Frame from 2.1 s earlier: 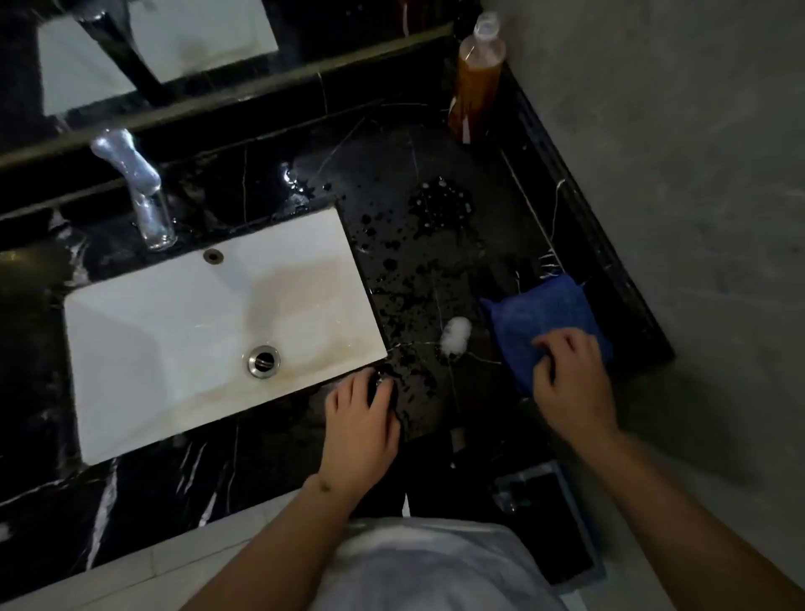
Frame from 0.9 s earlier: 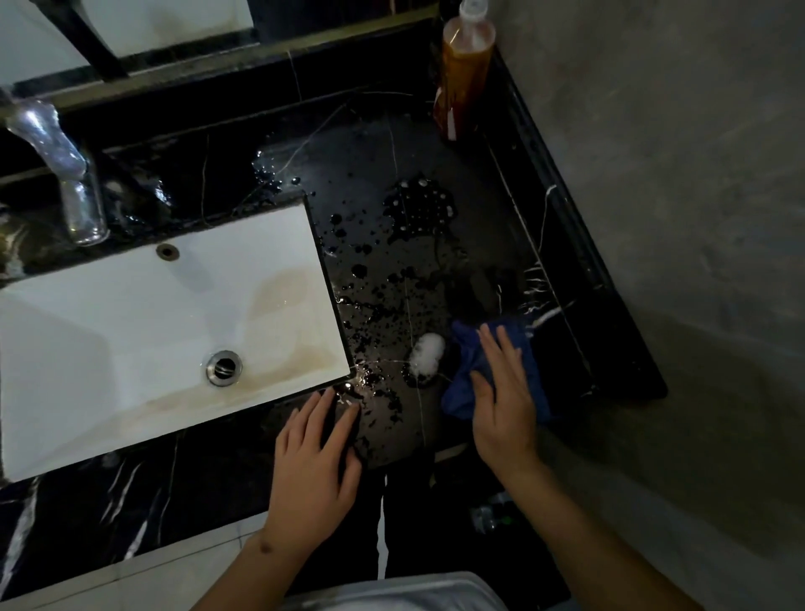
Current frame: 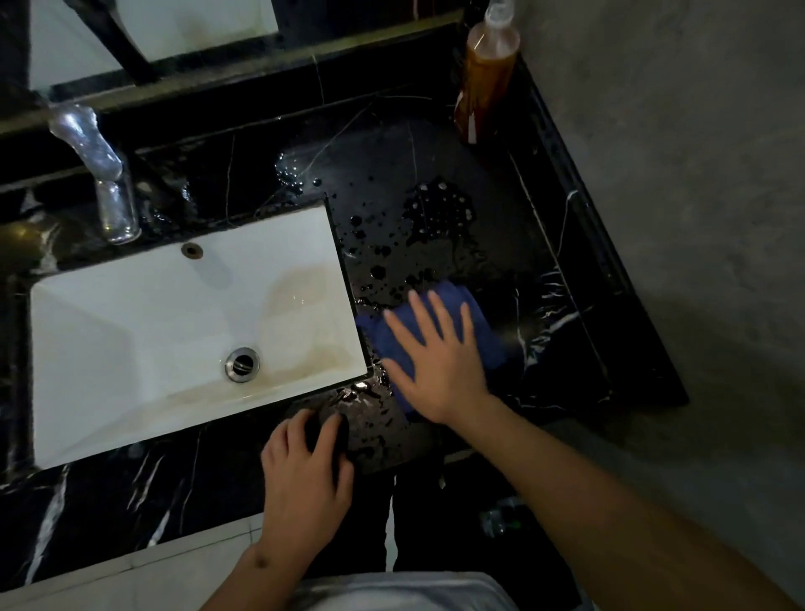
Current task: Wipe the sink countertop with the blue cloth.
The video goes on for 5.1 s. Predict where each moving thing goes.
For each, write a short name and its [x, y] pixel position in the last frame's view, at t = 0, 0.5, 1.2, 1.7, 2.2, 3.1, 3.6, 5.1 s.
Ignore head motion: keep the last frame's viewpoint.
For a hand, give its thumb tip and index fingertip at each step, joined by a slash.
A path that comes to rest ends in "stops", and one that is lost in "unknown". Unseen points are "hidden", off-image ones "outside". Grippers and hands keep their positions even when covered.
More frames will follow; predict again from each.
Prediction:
blue cloth: [434, 343] [489, 382] [422, 357] [395, 280] [425, 391] [430, 254] [359, 201] [482, 189]
left hand: [340, 463]/[329, 425] [352, 452]/[350, 407] [330, 448]/[332, 402] [328, 443]/[323, 406] [329, 442]/[326, 405] [393, 338]/[382, 307] [371, 305]/[367, 270] [370, 269]/[353, 228]
right hand: [387, 363]/[393, 316] [439, 405]/[447, 351] [374, 394]/[378, 337] [350, 295]/[358, 253] [375, 415]/[388, 361] [392, 271]/[400, 231] [322, 222]/[323, 184] [450, 187]/[485, 173]

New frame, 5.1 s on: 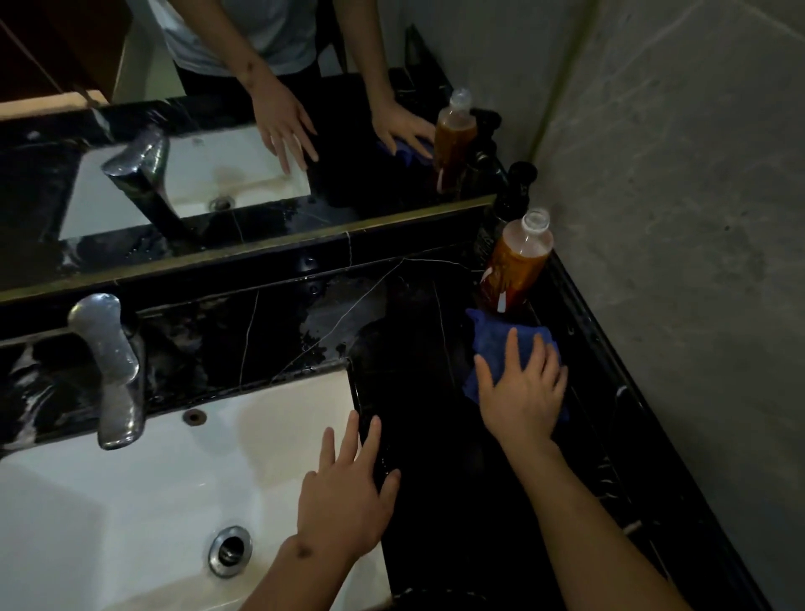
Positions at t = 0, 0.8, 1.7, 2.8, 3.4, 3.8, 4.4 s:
blue cloth: [513, 362] [487, 366] [385, 311] [467, 583] outside outside outside
left hand: [397, 462]/[377, 408] [403, 472]/[379, 407] [404, 500]/[386, 439] outside outside outside outside
right hand: [480, 361]/[514, 341] [450, 380]/[471, 338] [344, 312]/[372, 282] [423, 606]/[443, 537] outside outside outside

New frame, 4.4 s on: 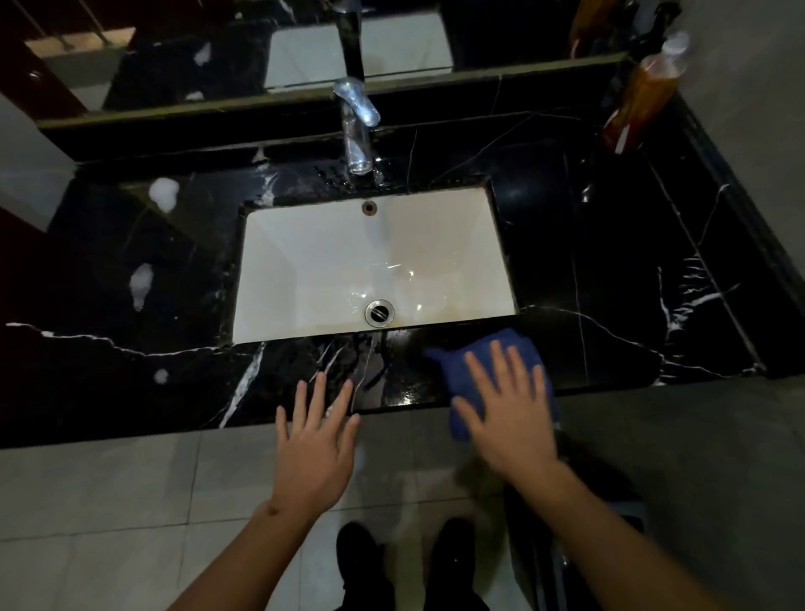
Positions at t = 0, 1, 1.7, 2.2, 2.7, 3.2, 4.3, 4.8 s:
blue cloth: [496, 383] [358, 358] [271, 375] [406, 355] [201, 379] [143, 392] [72, 338] [20, 310]
left hand: [352, 418]/[346, 381] [316, 423]/[311, 389] [182, 431]/[161, 405] [143, 446]/[140, 417] [102, 438]/[108, 411] [16, 451]/[20, 426] outside outside
right hand: [461, 403]/[473, 359] [319, 380]/[319, 341] [239, 402]/[233, 369] [375, 375]/[383, 336] [161, 405]/[164, 367] [113, 430]/[114, 397] [41, 378]/[45, 348] outside

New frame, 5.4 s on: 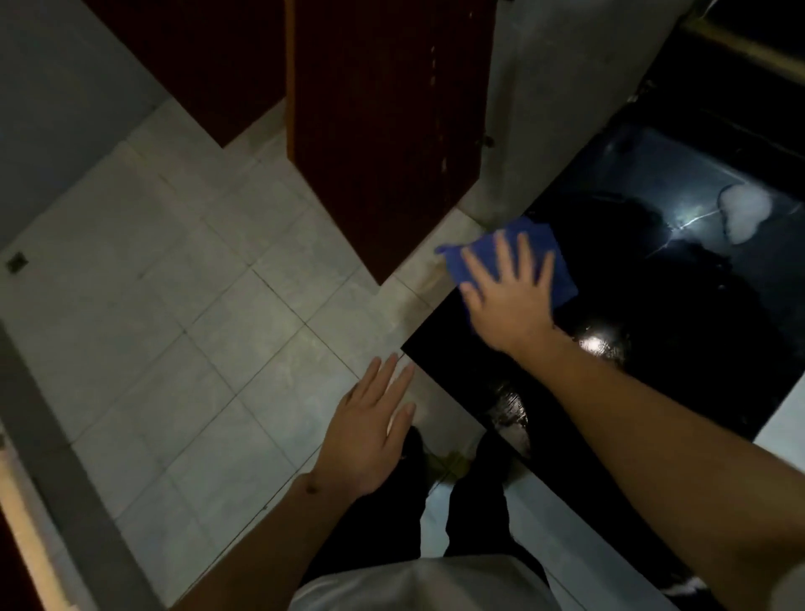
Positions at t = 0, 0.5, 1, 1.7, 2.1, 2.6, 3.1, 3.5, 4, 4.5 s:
blue cloth: [511, 268] [683, 334] [617, 478] [796, 320] outside [772, 212] [666, 171] [690, 217] [791, 210] [656, 135]
left hand: [408, 404]/[409, 361] [478, 408]/[482, 373] [491, 411]/[503, 378] [666, 345]/[662, 276] [675, 359]/[678, 273] [607, 284]/[599, 238] [589, 302]/[599, 261] [579, 313]/[587, 273] [594, 322]/[628, 243] [586, 322]/[625, 242]
right hand: [467, 287]/[471, 256] [636, 330]/[645, 296] [571, 479]/[583, 435] [750, 298]/[783, 270] outside [751, 186]/[751, 171] [618, 178]/[631, 155] [634, 201]/[666, 178] [740, 194]/[767, 173] [609, 141]/[624, 114]

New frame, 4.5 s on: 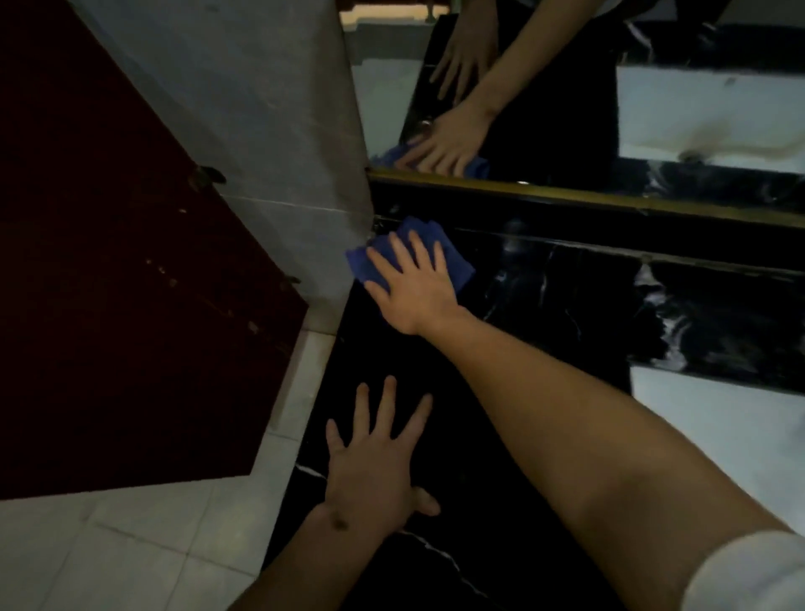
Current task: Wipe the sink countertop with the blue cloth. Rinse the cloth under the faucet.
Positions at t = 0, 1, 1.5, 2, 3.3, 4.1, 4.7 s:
blue cloth: [410, 262] [756, 322] [632, 326] outside outside outside outside
left hand: [437, 502]/[429, 390] [634, 498]/[603, 415] [644, 506]/[599, 428] outside outside outside outside
right hand: [370, 286]/[375, 253] [708, 310]/[718, 279] [594, 340]/[591, 305] outside outside outside outside

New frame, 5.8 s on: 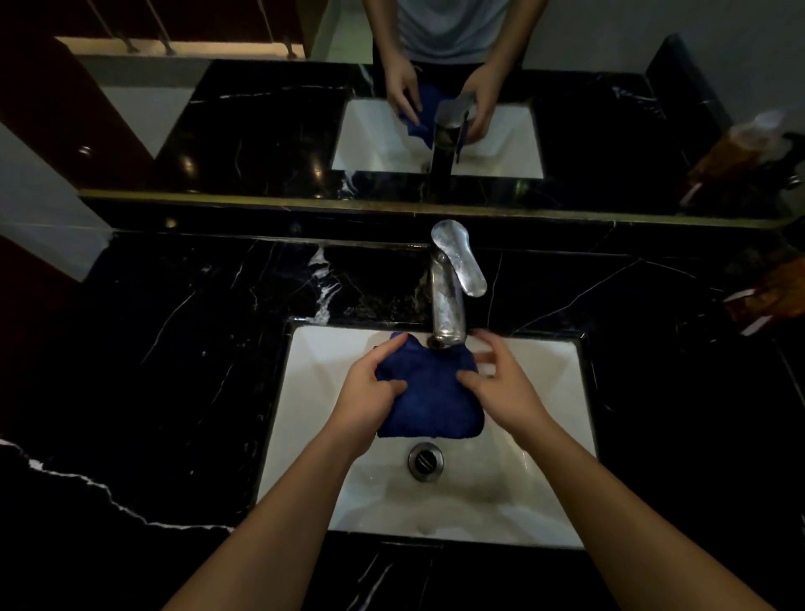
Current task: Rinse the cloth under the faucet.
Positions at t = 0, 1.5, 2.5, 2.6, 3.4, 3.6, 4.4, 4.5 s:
blue cloth: [429, 391] [429, 373] [451, 379] [453, 386] [419, 379] [439, 381] [434, 377] [438, 373]
left hand: [399, 389]/[406, 336] [406, 375]/[408, 324] [423, 363]/[406, 321] [425, 372]/[407, 331] [379, 364]/[366, 324] [431, 361]/[387, 334] [402, 360]/[393, 309] [405, 360]/[403, 311]
right hand: [459, 369]/[472, 329] [443, 348]/[449, 331] [486, 380]/[469, 338] [488, 384]/[469, 343] [447, 363]/[466, 329] [429, 368]/[452, 336] [452, 369]/[477, 324] [453, 368]/[474, 317]

